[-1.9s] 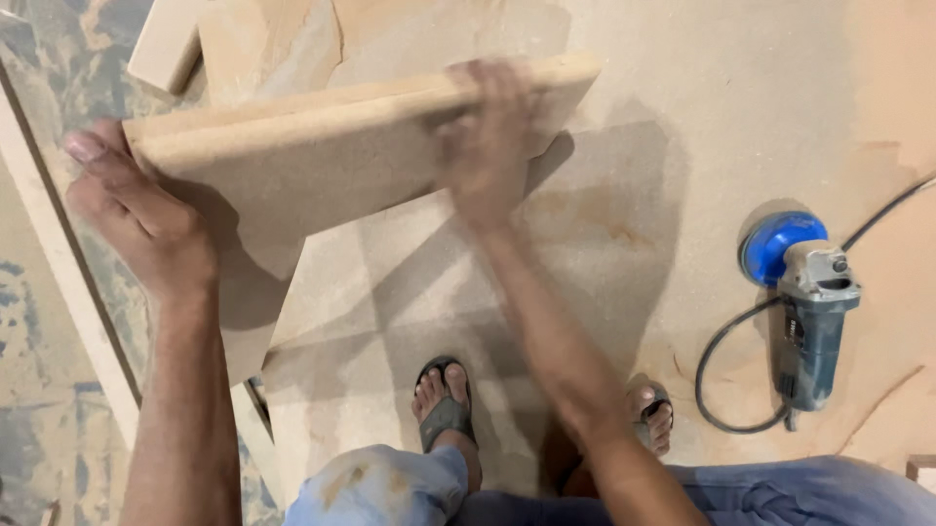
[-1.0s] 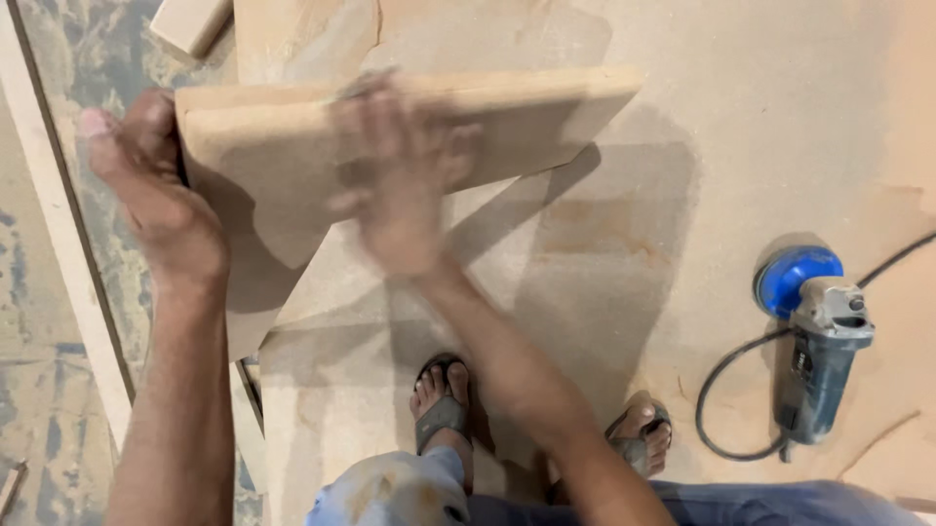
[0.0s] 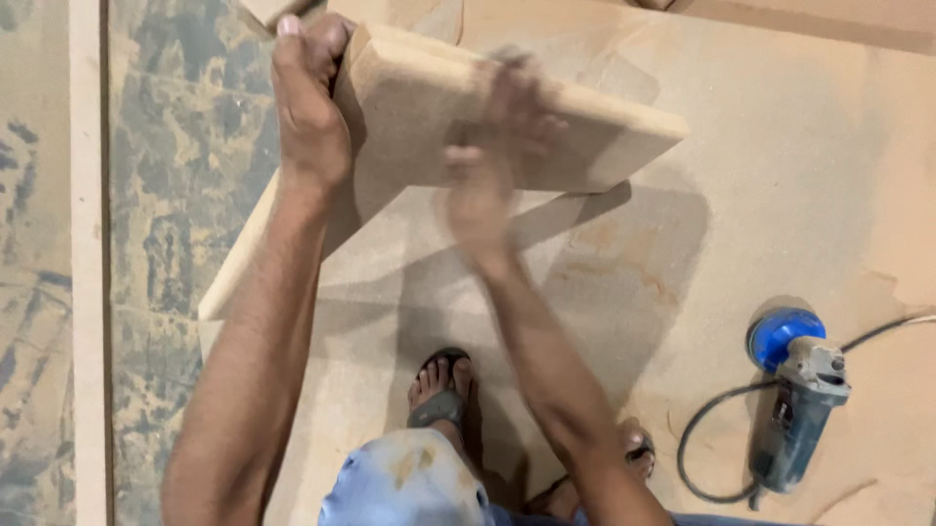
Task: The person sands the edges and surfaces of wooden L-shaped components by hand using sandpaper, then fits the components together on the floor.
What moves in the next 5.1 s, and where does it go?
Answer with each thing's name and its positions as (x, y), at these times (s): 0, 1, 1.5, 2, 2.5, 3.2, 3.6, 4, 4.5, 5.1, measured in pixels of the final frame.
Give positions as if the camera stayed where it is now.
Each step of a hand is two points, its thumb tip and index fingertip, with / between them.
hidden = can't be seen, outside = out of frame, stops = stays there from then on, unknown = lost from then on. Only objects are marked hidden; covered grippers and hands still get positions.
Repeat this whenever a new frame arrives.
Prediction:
L-shaped wooden piece: (409, 131) (427, 120) (404, 130) (375, 170) (400, 117) (408, 130) (420, 121) (448, 127) (438, 117) (451, 87)
folded dark red sandpaper: (505, 70) (555, 66) (468, 65) (394, 39) (490, 58) (500, 71) (563, 74) (635, 98) (506, 56) (681, 88)
left hand: (278, 30)/(356, 76) (269, 17)/(355, 59) (294, 29)/(371, 74) (323, 38)/(362, 81) (292, 24)/(328, 85) (299, 31)/(342, 87) (298, 2)/(334, 76) outside/(349, 72) outside/(359, 67) outside/(332, 37)
right hand: (473, 146)/(501, 84) (503, 125)/(557, 66) (421, 154)/(455, 74) (409, 132)/(435, 54) (432, 135)/(468, 47) (425, 154)/(464, 59) (487, 110)/(525, 38) (585, 131)/(611, 83) (519, 147)/(566, 102) (609, 104)/(653, 66)

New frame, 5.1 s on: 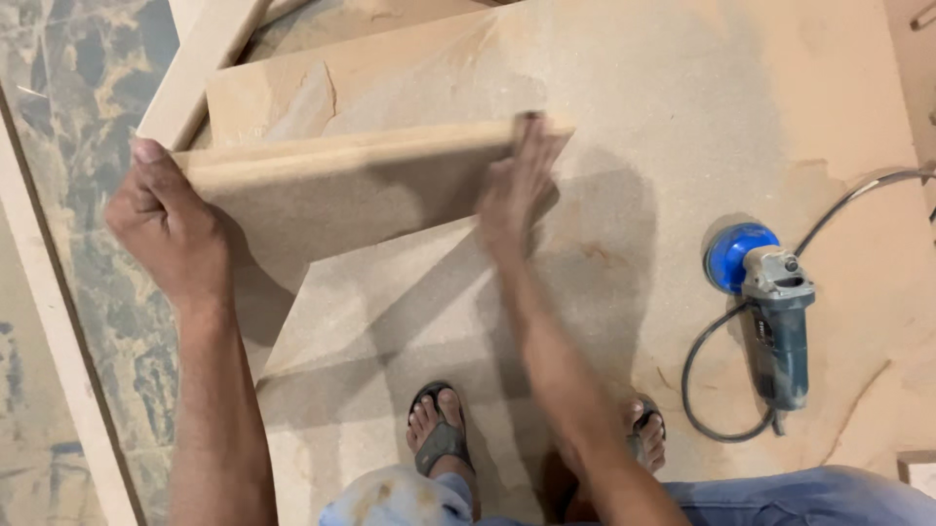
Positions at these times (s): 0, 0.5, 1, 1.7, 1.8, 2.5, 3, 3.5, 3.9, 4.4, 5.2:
L-shaped wooden piece: (314, 205) (314, 210) (293, 210) (325, 204) stops
folded dark red sandpaper: (526, 126) (525, 125) (347, 146) (527, 123) (424, 145) (511, 138) (464, 130) (577, 124) (551, 118) (538, 127) (582, 141)
left hand: (147, 150)/(190, 207) (146, 154)/(195, 211) (153, 152)/(195, 208) (178, 152)/(192, 223) (183, 154)/(200, 223) (174, 156)/(197, 224) (169, 152)/(191, 221) (167, 152)/(182, 221) (156, 156)/(178, 218) (164, 139)/(181, 208) (167, 142)/(184, 214)
right hand: (471, 160)/(496, 115) (497, 161)/(536, 126) (374, 203)/(397, 147) (510, 149)/(529, 117) (471, 167)/(487, 128) (491, 170)/(519, 134) (472, 173)/(498, 131) (546, 132)/(572, 114) (516, 137)/(547, 114) (510, 155)/(558, 128) (544, 144)/(588, 141)

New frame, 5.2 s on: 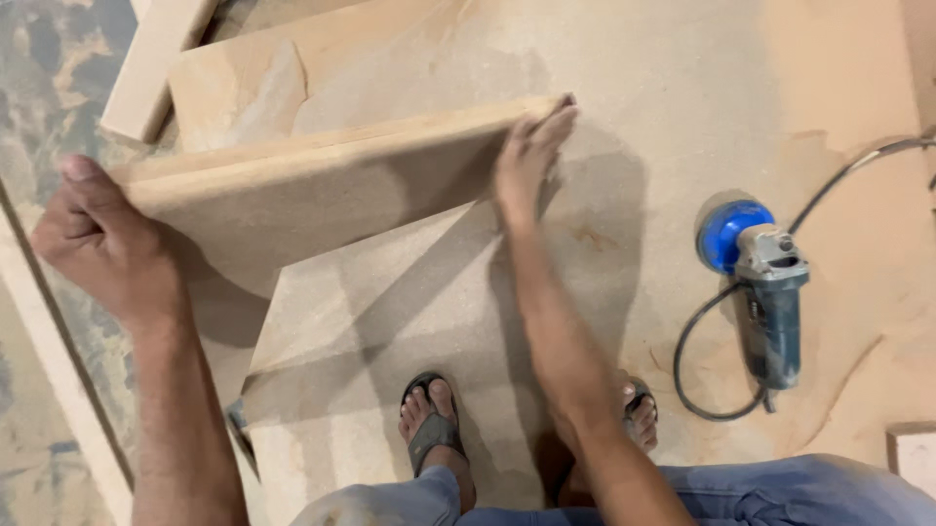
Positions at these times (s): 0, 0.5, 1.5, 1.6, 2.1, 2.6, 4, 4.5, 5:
L-shaped wooden piece: (285, 209) (284, 212) (286, 208) (286, 205) (280, 191) (285, 201) (263, 217) (282, 188) (299, 210)
folded dark red sandpaper: (560, 108) (514, 113) (564, 85) (454, 107) (494, 79) (386, 134) (473, 109) (642, 143) (642, 143)
left hand: (76, 164)/(118, 239) (81, 171)/(117, 238) (84, 177)/(120, 240) (85, 175)/(118, 240) (85, 171)/(119, 236) (84, 165)/(127, 231) (66, 173)/(111, 237) (52, 151)/(92, 221) (176, 197)/(154, 249)
right hand: (517, 116)/(567, 107) (489, 142)/(531, 107) (562, 115)/(554, 81) (475, 147)/(460, 104) (487, 146)/(497, 97) (415, 177)/(445, 125) (434, 154)/(466, 103) (572, 104)/(579, 74) (559, 130)/(569, 105)

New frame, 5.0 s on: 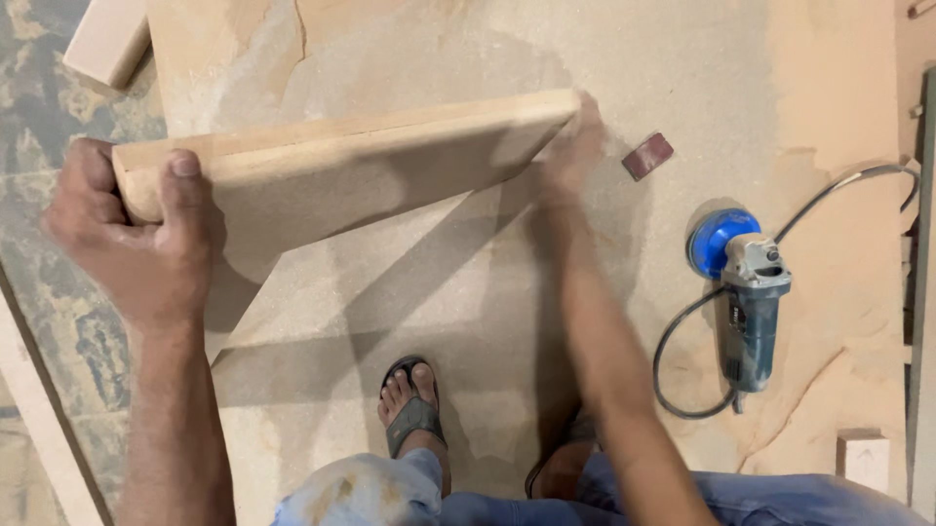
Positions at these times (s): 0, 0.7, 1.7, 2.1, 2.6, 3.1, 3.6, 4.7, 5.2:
L-shaped wooden piece: (307, 190) (310, 245) (329, 277) (273, 332) (354, 237) (296, 290) (226, 309) (203, 332) (240, 229)
folded dark red sandpaper: (648, 155) (670, 158) (631, 56) (546, 54) (495, 213) outside (82, 436) (72, 401) (43, 447)
left hand: (176, 164)/(142, 220) (217, 294)/(175, 296) (542, 201)/(482, 127) outside (145, 460)/(102, 407) (147, 469)/(124, 410) (38, 483)/(85, 405) (225, 469)/(191, 418) (244, 448)/(209, 411)
right hand: (567, 130)/(578, 106) (654, 165)/(675, 148) outside outside/(566, 0) (550, 67)/outside (236, 346)/(173, 259) (202, 307)/(145, 252) (275, 352)/(121, 261) (179, 370)/(98, 320)

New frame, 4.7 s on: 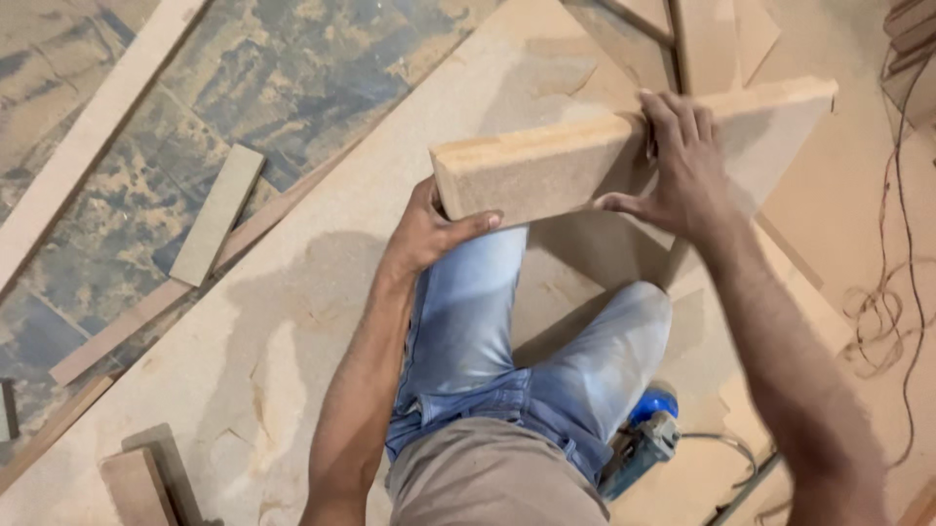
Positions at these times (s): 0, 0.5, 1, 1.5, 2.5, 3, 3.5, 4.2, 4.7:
L-shaped wooden piece: (622, 161) (689, 146) (680, 148) (660, 156) (656, 142) (663, 146) (652, 149) stops
folded dark red sandpaper: (651, 129) (617, 132) (504, 158) (441, 174) (439, 165) (508, 156) (459, 165) (472, 157) (506, 140)
left hand: (495, 226)/(488, 181) (473, 228)/(466, 187) (480, 221)/(483, 169) (474, 226)/(474, 172) (476, 217)/(476, 169) (478, 211)/(478, 171) (477, 214)/(469, 166) (481, 212)/(478, 169) (471, 212)/(470, 172)
right hand: (598, 206)/(647, 95) (565, 158)/(591, 98) (494, 190)/(501, 124) (423, 234)/(435, 162) (444, 210)/(444, 141) (472, 190)/(493, 127) (438, 200)/(444, 144) (457, 194)/(463, 137) (464, 193)/(481, 129)

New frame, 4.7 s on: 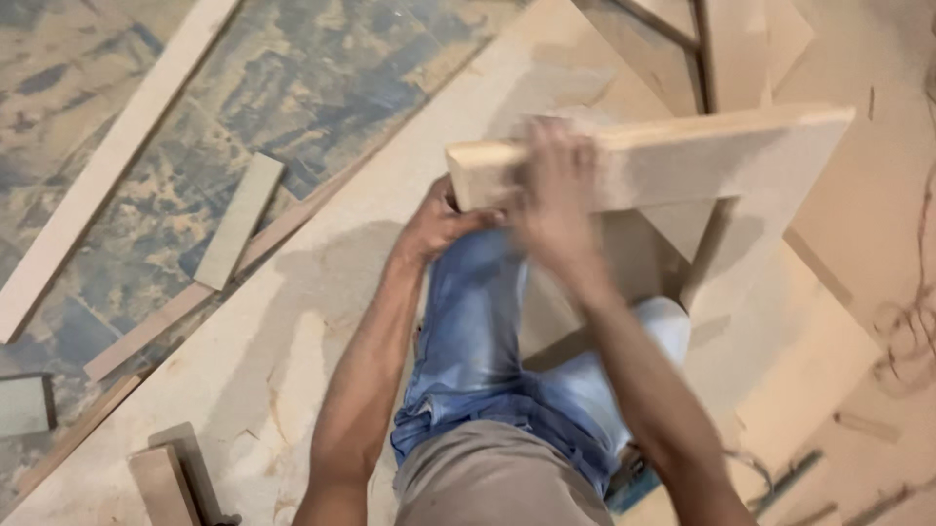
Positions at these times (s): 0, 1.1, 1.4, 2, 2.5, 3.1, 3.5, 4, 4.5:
L-shaped wooden piece: (684, 164) (702, 158) (734, 174) (751, 170) (701, 174) (710, 176) (673, 184) (705, 187) (711, 193)
folded dark red sandpaper: (534, 150) (611, 147) (667, 156) (677, 155) (765, 135) (627, 161) (708, 154) (566, 174) (635, 177)
left hand: (490, 217)/(492, 176) (485, 233)/(482, 206) (487, 241)/(485, 208) (482, 242)/(479, 200) (486, 243)/(487, 198) (485, 244)/(486, 200) (485, 241)/(483, 196) (485, 240)/(489, 203) (483, 239)/(486, 207)
right hand: (486, 201)/(509, 137) (587, 160)/(606, 123) (653, 156)/(664, 133) (665, 153)/(683, 128) (578, 189)/(596, 137) (550, 213)/(575, 155) (636, 175)/(654, 140) (547, 205)/(559, 156) (597, 200)/(630, 150)

